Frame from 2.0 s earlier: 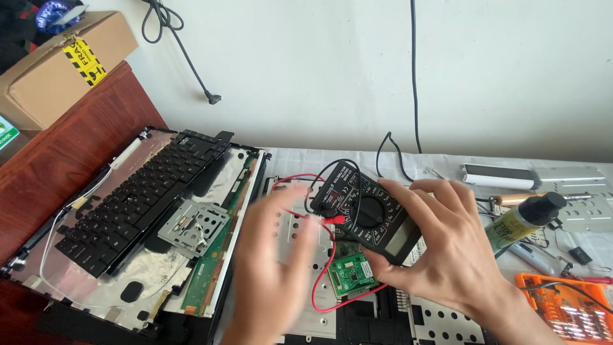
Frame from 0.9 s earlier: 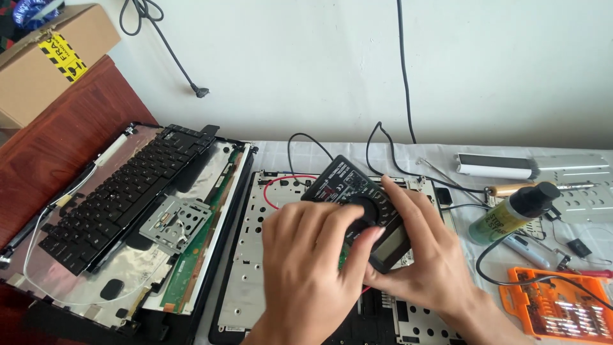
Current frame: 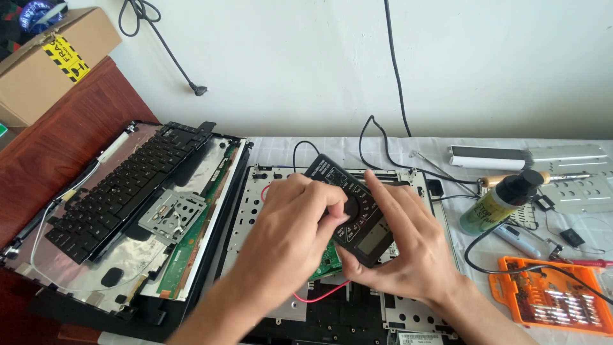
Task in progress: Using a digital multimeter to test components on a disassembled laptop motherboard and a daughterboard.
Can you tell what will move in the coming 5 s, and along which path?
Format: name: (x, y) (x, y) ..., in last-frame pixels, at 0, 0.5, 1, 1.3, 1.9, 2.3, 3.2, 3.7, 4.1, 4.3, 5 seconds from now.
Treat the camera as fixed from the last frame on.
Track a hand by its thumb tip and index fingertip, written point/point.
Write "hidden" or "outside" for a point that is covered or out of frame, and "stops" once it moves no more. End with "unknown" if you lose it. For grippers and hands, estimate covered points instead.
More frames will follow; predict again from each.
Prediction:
black digital multimeter: (351, 209) (356, 230) (334, 222) (258, 209) (268, 294) (263, 287) (262, 228) (251, 225) stops
black test probe with lead: hidden hidden hidden (355, 236) (391, 217) (384, 222) (401, 220) (402, 217) (401, 226) (402, 225) (392, 204)
red test lead: (306, 301) (306, 301) (306, 301) (306, 301) (306, 301) (306, 301) (306, 301) (318, 297) (323, 284) (324, 283) (255, 246)
left hand: (341, 215)/(334, 215) (335, 213)/(331, 223) (318, 254)/(336, 178) (260, 235)/(248, 174) (254, 320)/(283, 258) (252, 315)/(275, 257) (285, 253)/(278, 202) (330, 217)/(341, 230) (375, 229)/(389, 230) (388, 237)/(393, 227) (264, 215)/(297, 216)
right hand: (342, 243)/(373, 175) (338, 255)/(363, 183) (337, 268)/(359, 178) (352, 215)/(351, 185) (415, 159)/(395, 163) (433, 155)/(411, 159) (449, 145)/(422, 154) (439, 150)/(412, 160) (435, 163)/(401, 163) (446, 162)/(411, 168) (387, 200)/(382, 205)

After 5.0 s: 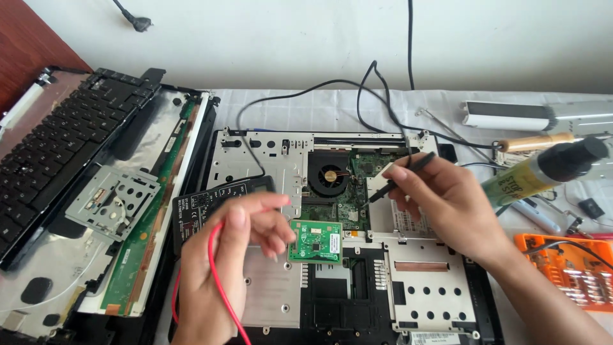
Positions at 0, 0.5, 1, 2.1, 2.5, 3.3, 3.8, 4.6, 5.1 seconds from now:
black digital multimeter: (216, 203) (216, 203) (216, 203) (256, 186) stops
black test probe with lead: (402, 177) (400, 192) (385, 193) (388, 192) (388, 197) (390, 200) stops
red test lead: (222, 292) (221, 251) (211, 239) (277, 247) (228, 221) (251, 249) (256, 254) (305, 229) (307, 232)
left hand: (238, 212)/(284, 203) (254, 221)/(280, 216) (240, 205)/(265, 195) (267, 218)/(258, 152) (240, 207)/(245, 169) (287, 235)/(297, 223) (286, 237)/(300, 225) (301, 249)/(293, 234) (295, 257)/(295, 241)
right hand: (397, 172)/(388, 178) (387, 198)/(395, 200) (371, 206)/(375, 202) (375, 205)/(376, 195) (377, 211)/(377, 196) stops

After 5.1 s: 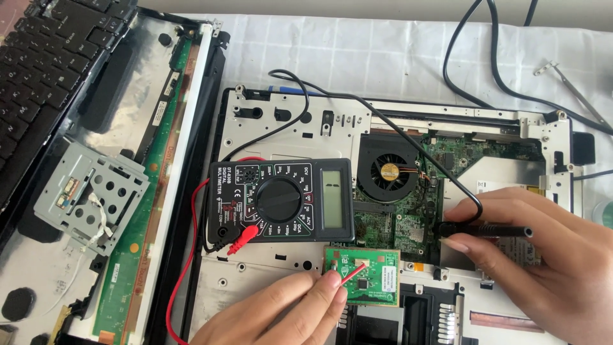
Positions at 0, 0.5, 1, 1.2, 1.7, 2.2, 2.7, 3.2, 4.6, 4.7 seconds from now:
red test lead: (354, 273) (355, 278) (355, 274) (349, 272) (358, 273) (352, 268) (356, 271) (358, 272) (360, 282) (362, 286)
left hand: (332, 293)/(335, 279) (331, 295)/(335, 278) (335, 289)/(334, 274) (338, 283)/(329, 273) (326, 289)/(346, 271) (315, 275)/(342, 262) (324, 288)/(345, 272) (328, 296)/(347, 273) (343, 296)/(348, 292) (344, 294)/(340, 284)

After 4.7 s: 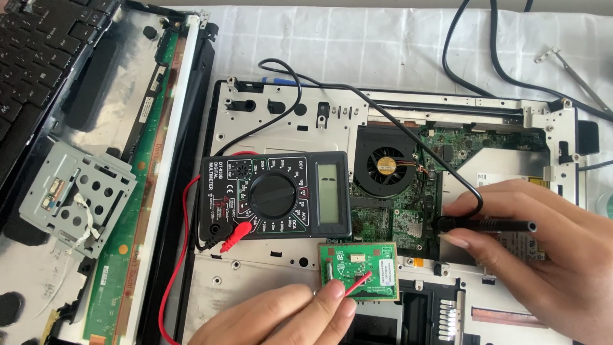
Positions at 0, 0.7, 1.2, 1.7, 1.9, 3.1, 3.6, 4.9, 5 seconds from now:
red test lead: (358, 283) (357, 288) (361, 286) (361, 288) (361, 288) (348, 279) (342, 294) stops
left hand: (340, 291)/(334, 281) (340, 303)/(353, 299) (339, 299)/(349, 293) (333, 304)/(350, 290) (331, 305)/(349, 292) (323, 301)/(340, 289) (328, 311)/(342, 308) (332, 310)/(343, 300) (331, 313)/(342, 299)

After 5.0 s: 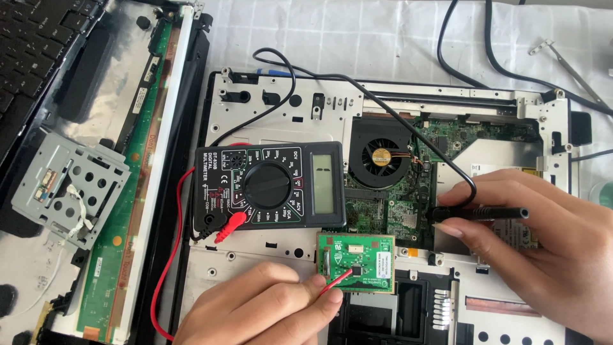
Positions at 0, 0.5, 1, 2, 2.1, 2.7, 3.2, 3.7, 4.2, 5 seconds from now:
black test probe with lead: (479, 214) (478, 214) (458, 202) stops
red test lead: (337, 280) (338, 280) (338, 279) (343, 274) (344, 273) (342, 277) (341, 278) (341, 277) (351, 279) (363, 277)
left hand: (326, 302)/(336, 288) (326, 297)/(337, 296) (328, 299)/(336, 290) (296, 289)/(338, 277) (289, 290)/(343, 270) (312, 291)/(329, 282) (309, 293)/(331, 283) (310, 291)/(332, 280) (313, 289)/(338, 282) (326, 286)/(355, 277)
right hand: (451, 225)/(452, 203) (450, 228)/(449, 197) (505, 207)/(482, 164) (378, 304)/(375, 238) (377, 304)/(377, 239) (375, 307)/(377, 242) (378, 306)/(377, 240) (379, 308)/(377, 240) stops

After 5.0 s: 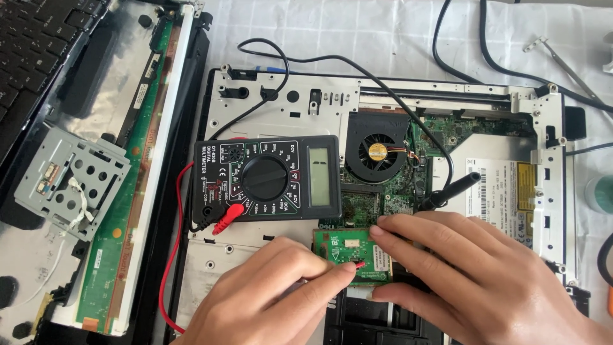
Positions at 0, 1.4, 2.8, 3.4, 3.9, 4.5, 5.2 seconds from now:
red test lead: (359, 265) (348, 255) (368, 284) (370, 281) (366, 276) (368, 274) (369, 269)
small green circuit board: (352, 256) (362, 268) (397, 296) (403, 281) (396, 277) (396, 277) (395, 271)
left hand: (322, 274)/(351, 264) (321, 260)/(339, 251) (319, 292)/(355, 282) (335, 289)/(355, 285) (337, 297)/(351, 283) (339, 296)/(354, 280) (332, 293)/(355, 279)
right hand: (377, 302)/(373, 234) (392, 305)/(373, 236) (398, 344)/(372, 246) (408, 344)/(389, 213) (406, 344)/(383, 212) (403, 341)/(382, 212) outside/(387, 205)

